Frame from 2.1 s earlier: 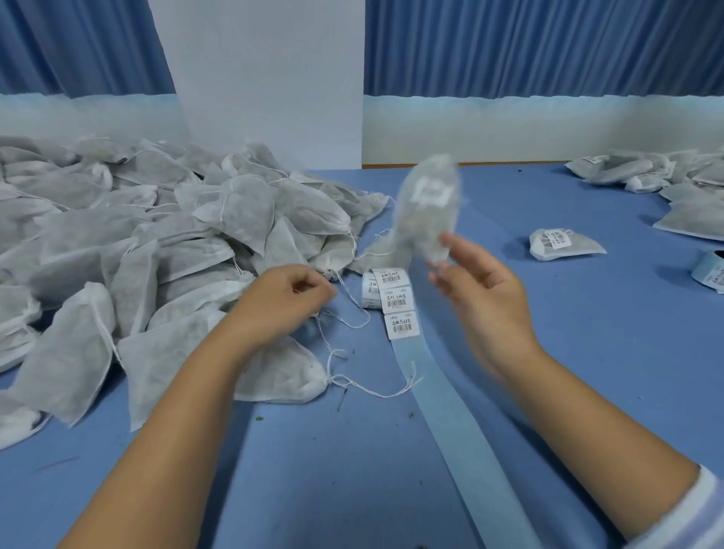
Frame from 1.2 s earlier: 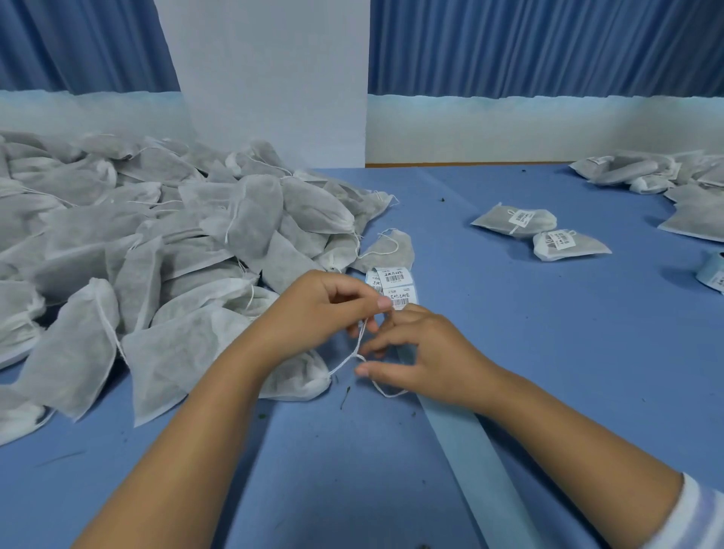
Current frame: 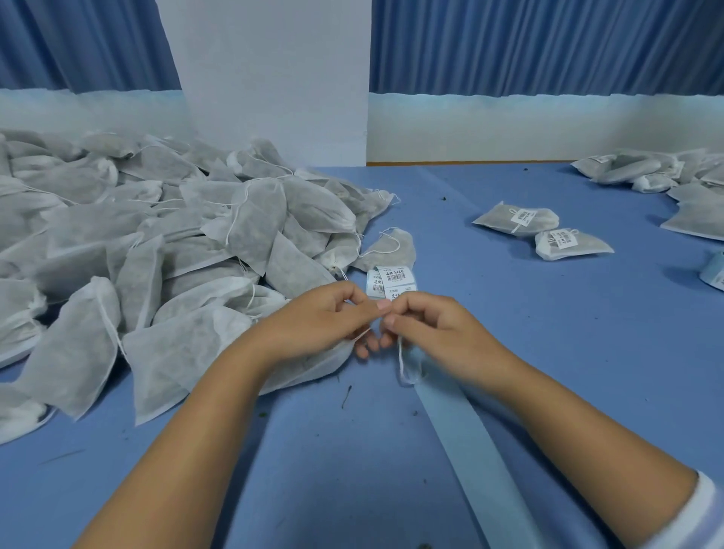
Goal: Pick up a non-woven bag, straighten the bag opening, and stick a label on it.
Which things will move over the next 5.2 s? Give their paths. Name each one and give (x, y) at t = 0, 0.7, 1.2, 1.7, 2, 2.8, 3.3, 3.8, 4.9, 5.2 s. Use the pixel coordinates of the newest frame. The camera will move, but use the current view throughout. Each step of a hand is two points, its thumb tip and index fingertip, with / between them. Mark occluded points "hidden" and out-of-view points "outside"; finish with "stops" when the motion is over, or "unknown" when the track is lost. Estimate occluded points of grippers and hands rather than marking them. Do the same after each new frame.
white non-woven drawstring bag: (305, 362) (316, 357) (321, 370) (319, 367) (316, 375) (317, 376) (315, 373) (317, 371) (326, 379) (328, 380)
left hand: (395, 306)/(371, 325) (379, 298)/(399, 289) (391, 322)/(395, 347) (378, 307)/(380, 333) (386, 296)/(378, 309) (386, 303)/(388, 311) (384, 294)/(395, 307) (379, 300)/(398, 316) (372, 280)/(374, 286) (383, 293)/(381, 309)
right hand: (381, 320)/(383, 332) (388, 321)/(376, 328) (393, 311)/(388, 293) (382, 327)/(379, 323) (394, 318)/(398, 321) (390, 313)/(390, 316) (394, 317)/(387, 309) (391, 307)/(392, 309) (402, 284)/(404, 291) (412, 282)/(412, 287)

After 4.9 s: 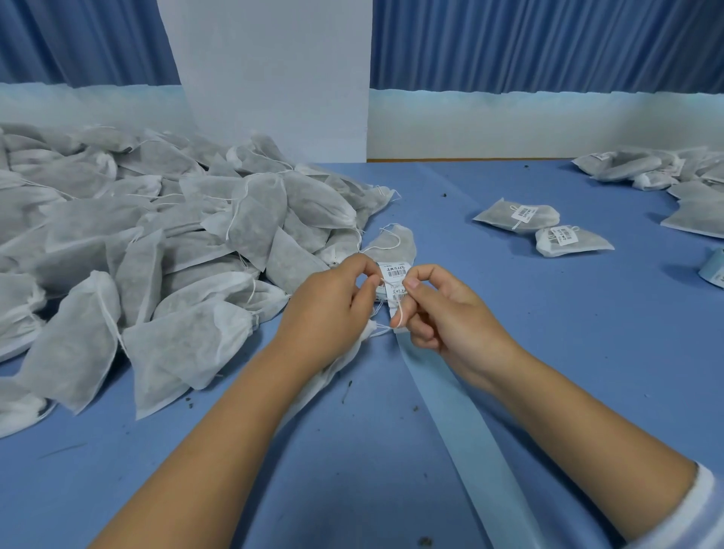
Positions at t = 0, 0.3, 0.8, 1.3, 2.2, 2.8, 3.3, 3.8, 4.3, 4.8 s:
white non-woven drawstring bag: (327, 374) (329, 375) (314, 369) (368, 342) (379, 309) (355, 301) (341, 306) (319, 309) (298, 303) (369, 322)
barcode label roll with blue backing strip: (393, 278) (393, 278) (393, 278) (393, 278) (393, 278) (393, 278) (391, 289) (386, 294) (389, 290) (412, 293)
white barcode label: hidden hidden (408, 321) (408, 321) (408, 321) (408, 321) (398, 339) (403, 346) (415, 336) (422, 333)
left hand: (373, 276)/(375, 282) (383, 288)/(382, 304) (360, 315)/(352, 328) (364, 270)/(336, 289) (355, 250)/(368, 266) (358, 278)/(353, 285) (345, 283)/(358, 285) (324, 287)/(331, 289) (312, 280)/(303, 293) (382, 297)/(386, 307)
right hand: (403, 280)/(405, 286) (413, 278)/(413, 283) (438, 259)/(436, 264) (381, 312)/(376, 312) (393, 306)/(393, 306) (415, 305)/(403, 298) (397, 347)/(400, 333) (408, 339)/(388, 322) (414, 340)/(395, 310) (410, 338)/(402, 329)

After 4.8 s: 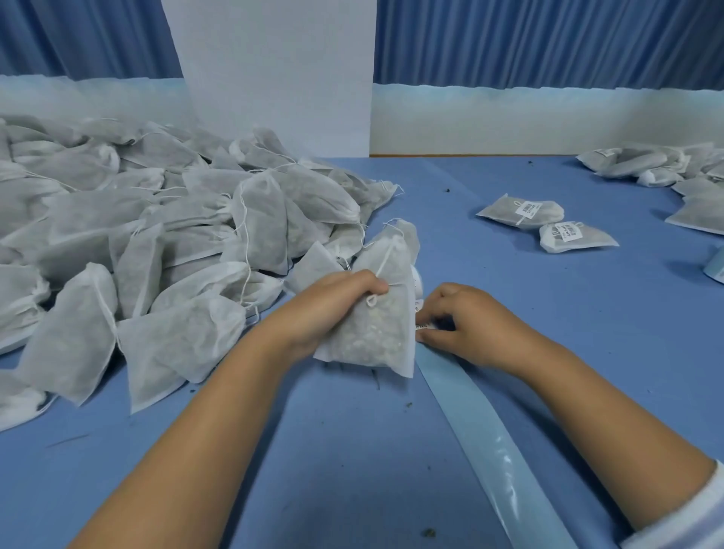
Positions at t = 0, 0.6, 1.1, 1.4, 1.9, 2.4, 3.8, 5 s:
white non-woven drawstring bag: (373, 316) (371, 311) (372, 312) (396, 340) (380, 319) (379, 327) (395, 307) (484, 224)
white non-woven drawstring bag: (315, 267) (315, 267) (315, 267) (315, 267) (315, 267) (315, 267) (315, 267) (344, 295)
barcode label roll with blue backing strip: (417, 286) (405, 284) (393, 279) stops
white barcode label: (425, 327) (422, 326) (440, 276) (421, 246) (433, 240) (412, 306) (399, 279) (490, 218)
left hand: (387, 291)/(390, 301) (373, 288)/(388, 294) (379, 291)/(392, 296) (410, 318)/(419, 322) (393, 309)/(387, 315) (403, 328)/(388, 318) (396, 269)/(394, 295) (368, 326)/(366, 284)
right hand: (413, 332)/(406, 323) (413, 334)/(412, 321) (447, 270)/(446, 271) (411, 281)/(417, 245) (435, 258)/(436, 243) (412, 292)/(414, 301) (411, 282)/(399, 284) (408, 298)/(395, 293)

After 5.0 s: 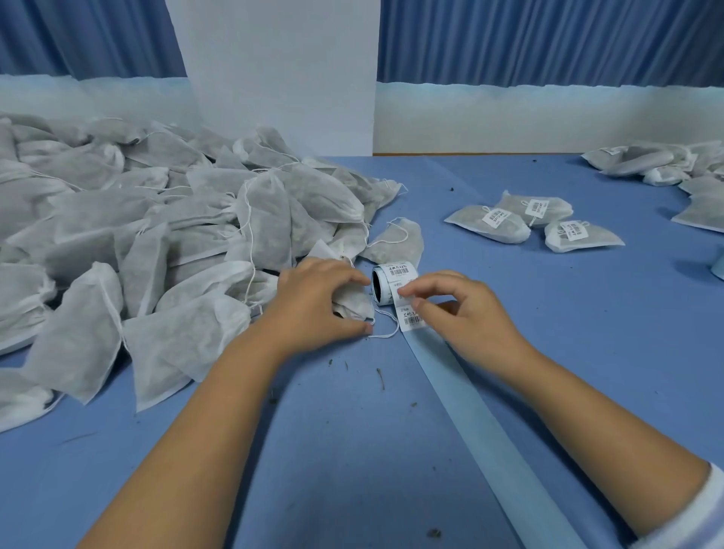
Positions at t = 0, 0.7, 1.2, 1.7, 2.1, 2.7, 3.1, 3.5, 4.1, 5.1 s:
white non-woven drawstring bag: (348, 294) (353, 324) (362, 309) (350, 338) (338, 352) (345, 346) (347, 347) stops
left hand: (372, 325)/(370, 284) (392, 309)/(391, 287) (389, 314)/(380, 309) (400, 283)/(414, 270) (394, 311)/(406, 326) (398, 293)/(405, 306) (399, 288)/(406, 295) (396, 295)/(394, 304) (396, 293)/(396, 301) (392, 292)/(399, 298)
right hand: (413, 297)/(400, 292) (397, 304)/(398, 311) (413, 299)/(411, 294) (407, 293)/(390, 290) (405, 296)/(397, 298) (399, 302)/(395, 290) (410, 299)/(410, 302) (402, 306)/(404, 289) (404, 292)/(399, 305) (402, 305)/(398, 302)

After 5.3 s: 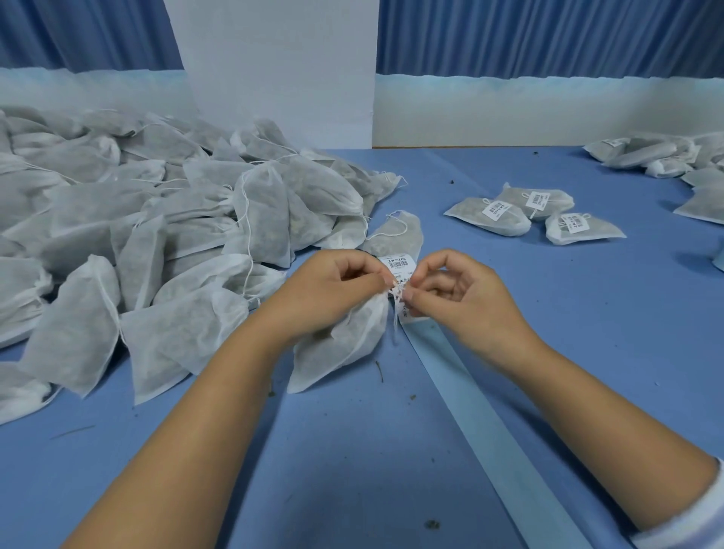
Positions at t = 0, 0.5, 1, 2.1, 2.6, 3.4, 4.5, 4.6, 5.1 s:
white non-woven drawstring bag: (340, 342) (340, 345) (339, 345) (340, 342) (346, 349) (349, 356) (326, 348) (329, 341) (387, 300)
left hand: (388, 278)/(393, 288) (392, 285)/(399, 299) (391, 283)/(397, 298) (389, 282)/(402, 293) (393, 287)/(407, 304) (392, 275)/(393, 287) (369, 296)/(348, 312) (370, 287)/(349, 306) (360, 235)/(362, 252)
right hand: (403, 296)/(412, 283) (406, 299)/(410, 294) (404, 293)/(415, 290) (395, 297)/(399, 289) (406, 282)/(402, 285) (426, 263)/(425, 270) (444, 251)/(437, 258) (439, 251)/(433, 258) (397, 288)/(398, 290)

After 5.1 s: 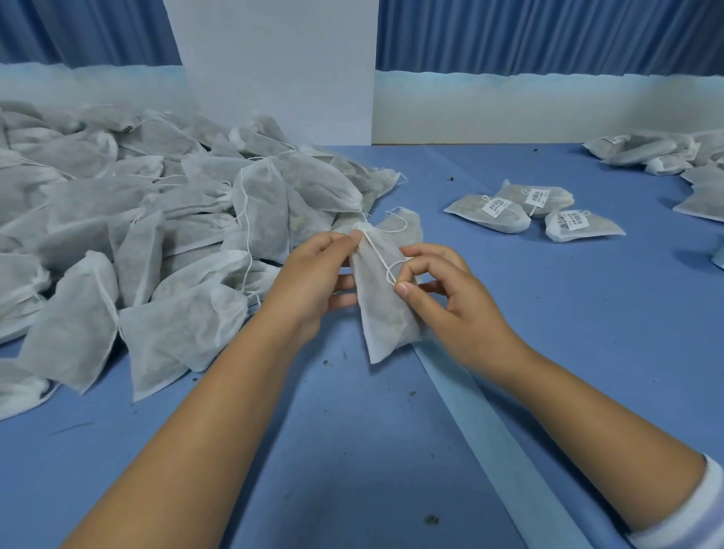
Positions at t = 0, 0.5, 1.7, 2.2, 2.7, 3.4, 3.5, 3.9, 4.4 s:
white non-woven drawstring bag: (387, 297) (378, 307) (361, 326) (357, 328) (358, 329) (360, 323) stops
left hand: (359, 231)/(362, 248) (386, 263)/(385, 272) (372, 281)/(383, 290) (373, 284)/(381, 297) (375, 285)/(382, 294) (372, 285)/(383, 295) (371, 283)/(383, 293) (367, 282)/(378, 289) (365, 282)/(374, 292)
right hand: (397, 284)/(397, 286) (392, 297)/(392, 300) (405, 327)/(391, 312) (404, 326)/(398, 318) (414, 319)/(397, 312) (403, 325)/(395, 297) (400, 335)/(395, 310) (394, 344)/(389, 334) (394, 338)/(397, 342)

